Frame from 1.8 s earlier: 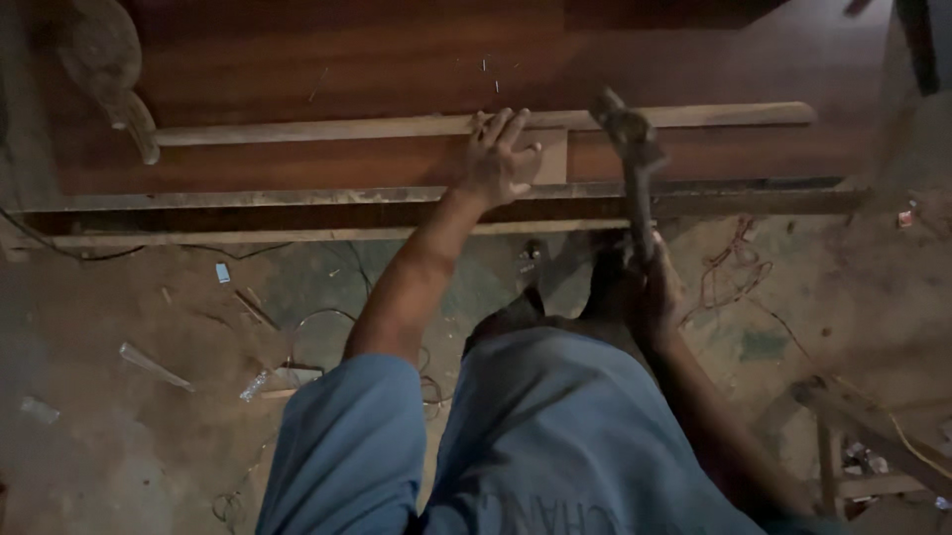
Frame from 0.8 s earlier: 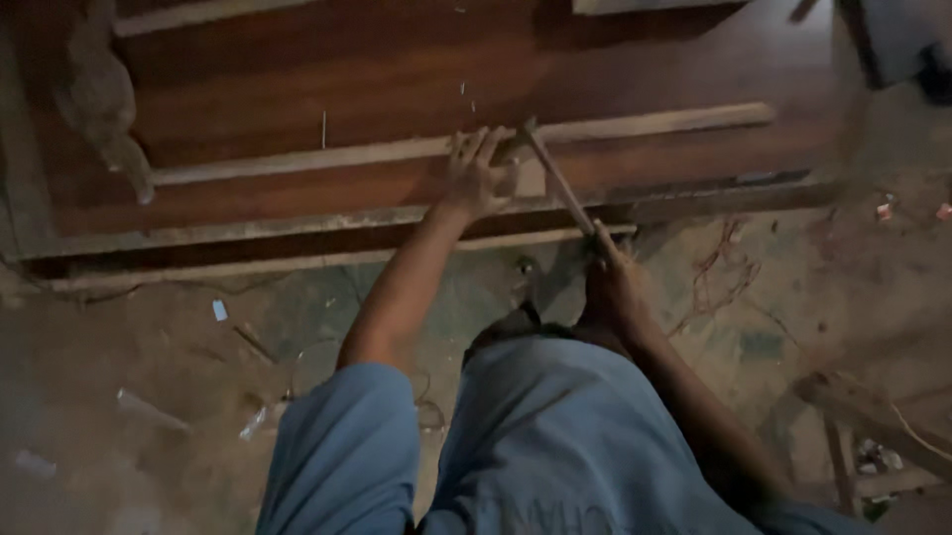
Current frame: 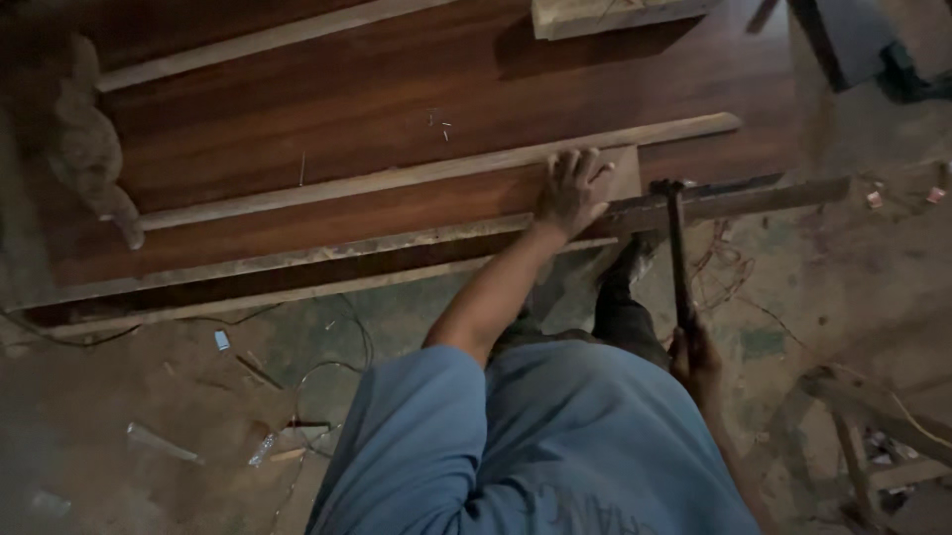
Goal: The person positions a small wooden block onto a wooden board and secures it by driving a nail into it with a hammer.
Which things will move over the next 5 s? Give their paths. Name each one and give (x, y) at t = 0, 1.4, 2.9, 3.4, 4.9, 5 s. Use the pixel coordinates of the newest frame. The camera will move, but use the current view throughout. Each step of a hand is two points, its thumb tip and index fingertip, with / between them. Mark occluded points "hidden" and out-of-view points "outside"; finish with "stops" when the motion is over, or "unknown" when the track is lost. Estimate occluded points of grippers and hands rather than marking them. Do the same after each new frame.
hammer: (678, 260) (674, 238) (659, 188) (684, 218) (682, 203) (681, 197)
left hand: (607, 206)/(611, 162) (583, 138)/(587, 133) (590, 138)/(582, 119) (585, 208)/(589, 179) (581, 184)/(579, 166) (581, 186)/(580, 164)
right hand: (677, 329)/(690, 305) (686, 315)/(699, 282) (681, 275)/(693, 233) (692, 312)/(711, 269) (728, 284)/(728, 247) (728, 279)/(727, 242)

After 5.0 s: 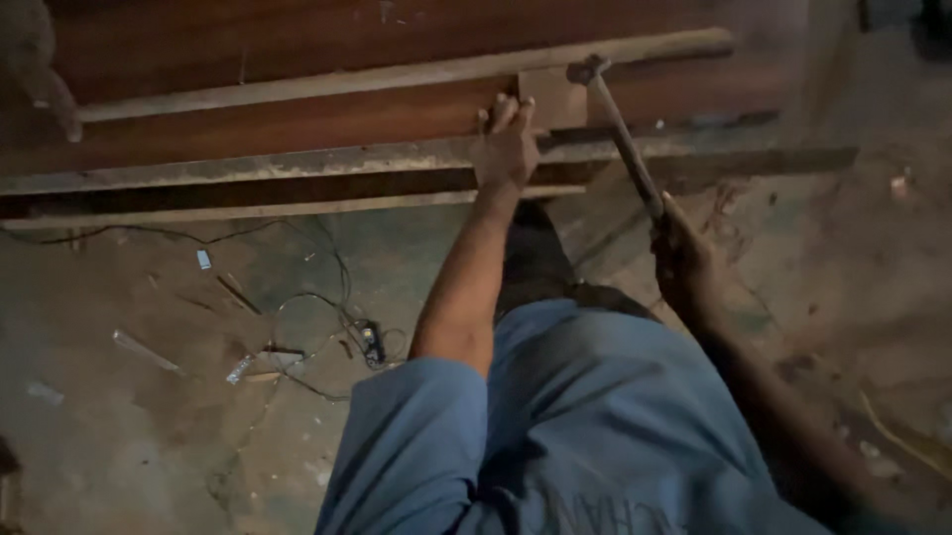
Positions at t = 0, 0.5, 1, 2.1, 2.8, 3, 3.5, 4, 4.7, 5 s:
hammer: (626, 141) (632, 146) (617, 114) (641, 105) (604, 99) (650, 105) (697, 278) (695, 250) (690, 234) (697, 232)
small metal nail: hidden hidden hidden hidden hidden hidden hidden hidden (400, 50) (424, 29)
left hand: (529, 121)/(530, 95) (544, 119)/(533, 86) (544, 127)/(533, 96) (542, 123)/(532, 94) (534, 120)/(527, 88) (541, 122)/(526, 84) (545, 119)/(526, 90) (425, 47)/(419, 34) (405, 50)/(396, 35) (431, 48)/(432, 26)
right hand: (664, 237)/(667, 197) (669, 237)/(673, 197) (656, 202)/(661, 161) (660, 188)/(664, 144) (638, 182)/(644, 137) (661, 197)/(675, 156) (690, 344)/(709, 314) (686, 313)/(706, 290) (677, 298)/(696, 275) (682, 303)/(702, 279)

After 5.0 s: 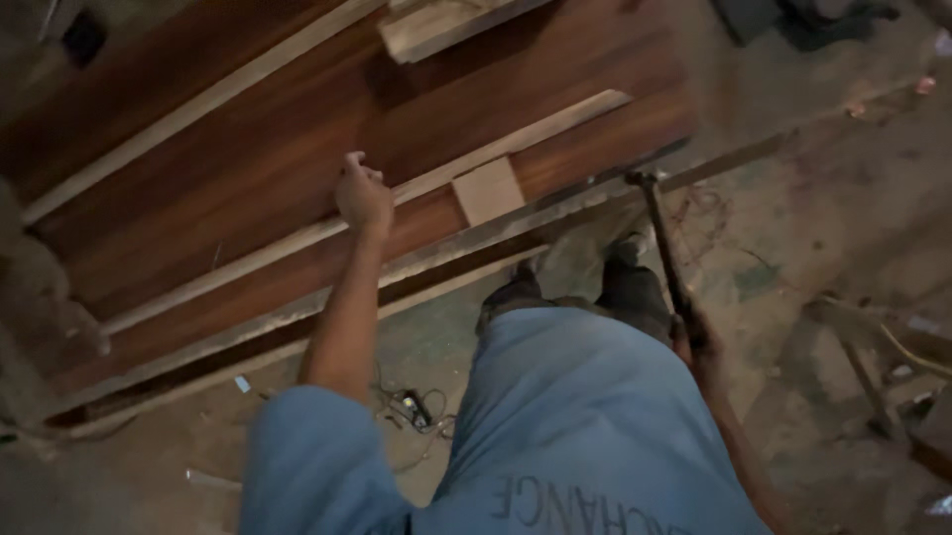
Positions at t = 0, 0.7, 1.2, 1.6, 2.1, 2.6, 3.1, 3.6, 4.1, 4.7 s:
hammer: (666, 250) (676, 195) (670, 168) (647, 162) (654, 161) (686, 183) (694, 213) (698, 211) (699, 204) (731, 186)
small square wooden block: (488, 192) (488, 192) (488, 192) (488, 192) (488, 192) (488, 192) (497, 195) (615, 136) stops
small metal nail: (364, 162) (597, 103) (599, 100) (596, 99) (597, 101) hidden hidden hidden hidden hidden
left hand: (376, 174)/(370, 156) (591, 106)/(603, 93) (594, 106)/(603, 83) (595, 105)/(593, 75) (599, 98)/(592, 79) (544, 158)/(540, 140) (497, 221)/(505, 179) (610, 177)/(609, 135) (605, 179)/(603, 136) (604, 170)/(599, 134)
right hand: (676, 319)/(686, 291) (680, 280)/(696, 246) (685, 258)/(700, 221) (670, 253)/(684, 213) (670, 255)/(688, 215) (693, 277)/(717, 238) (692, 300)/(712, 269) (693, 300)/(712, 270) (704, 291)/(721, 259) (771, 266)/(777, 224)

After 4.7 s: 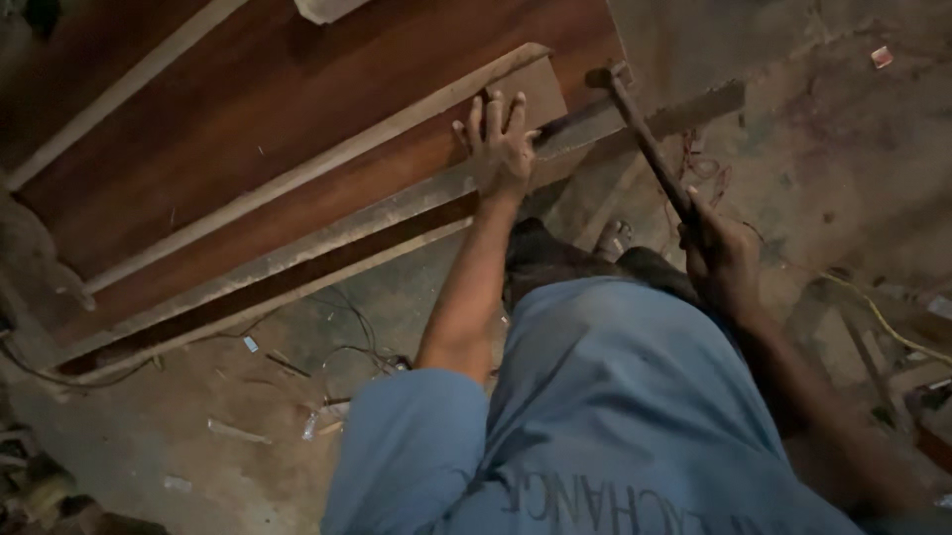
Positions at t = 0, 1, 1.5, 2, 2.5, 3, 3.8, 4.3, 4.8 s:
hammer: (649, 146) (580, 63) (634, 62) (598, 81) (599, 63) (633, 58) (693, 124) (656, 231) (566, 228)
small square wooden block: (531, 94) (533, 91) (537, 90) (538, 91) (536, 89) (535, 89) (540, 90) (497, 109) (378, 156)
left hand: (533, 131)/(521, 92) (544, 125)/(530, 87) (546, 124)/(534, 86) (549, 126)/(536, 87) (543, 124)/(533, 86) (542, 122)/(531, 86) (546, 122)/(533, 78) (519, 137)/(509, 98) (430, 178)/(413, 146)
right hand: (690, 231)/(692, 186) (657, 149)/(654, 102) (684, 140)/(688, 96) (667, 151)/(659, 101) (671, 144)/(665, 91) (673, 145)/(674, 98) (709, 214)/(720, 180) (642, 304)/(659, 280) (572, 302)/(583, 276)

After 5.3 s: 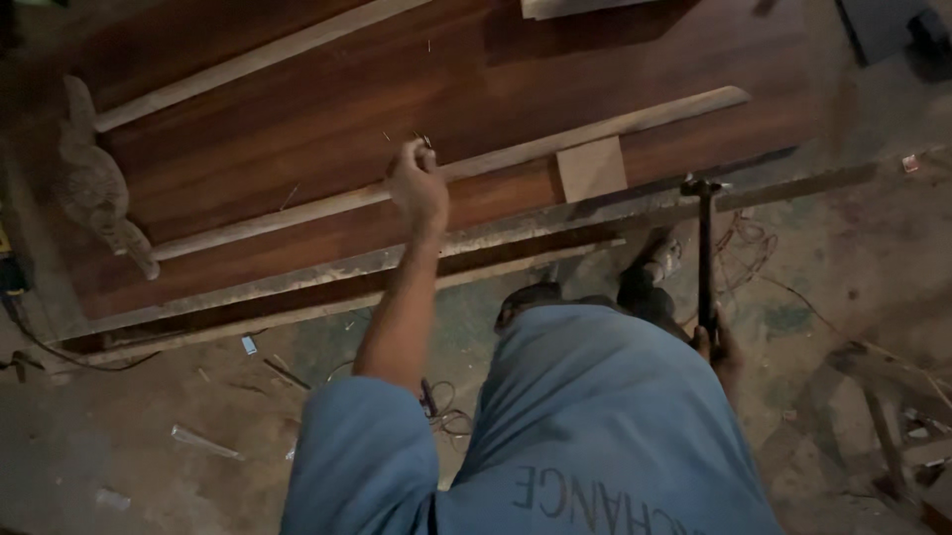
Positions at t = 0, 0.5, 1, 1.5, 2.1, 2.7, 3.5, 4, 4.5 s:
hammer: (705, 256) (707, 261) (718, 226) (696, 184) (753, 184) (688, 177) (695, 192) (718, 233) (734, 147)
small metal nail: (427, 143) (465, 116) (647, 116) (647, 116) (644, 109) (637, 100) (639, 103) hidden hidden
left hand: (434, 150)/(428, 142) (463, 131)/(468, 109) (639, 115)/(650, 111) (637, 116)/(645, 115) (634, 112)/(647, 102) (628, 105)/(643, 79) (637, 100)/(645, 81) (569, 196)/(569, 190) (519, 180)/(498, 145)
right hand: (697, 328)/(716, 304) (700, 332)/(715, 306) (714, 307)/(718, 289) (706, 270)/(717, 240) (716, 270)/(735, 234) (691, 273)/(709, 249) (697, 272)/(708, 249) (700, 307)/(709, 295) (711, 212)/(719, 202)

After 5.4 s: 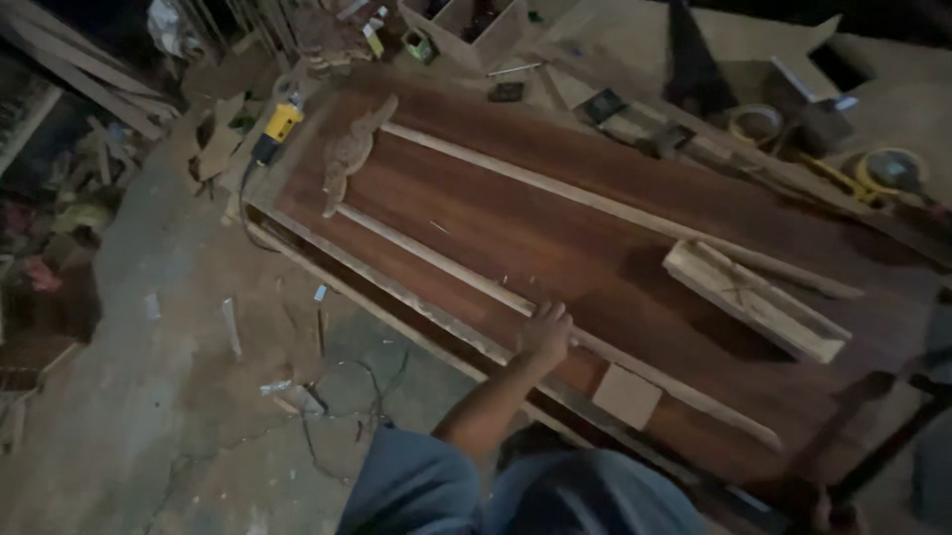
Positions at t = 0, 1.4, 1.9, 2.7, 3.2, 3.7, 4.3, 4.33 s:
hammer: (885, 446) outside outside outside outside outside outside outside
small metal nail: hidden (724, 438) (743, 457) (743, 457) (746, 462) (746, 463) (752, 458) (755, 458)
left hand: (575, 340)/(567, 317) (716, 431)/(727, 430) (729, 447)/(748, 450) (731, 446)/(745, 453) (731, 451)/(750, 458) (731, 452)/(747, 456) (733, 452)/(751, 458) (735, 457)/(753, 464)
right hand: (824, 473)/(838, 467) outside outside outside outside outside outside outside

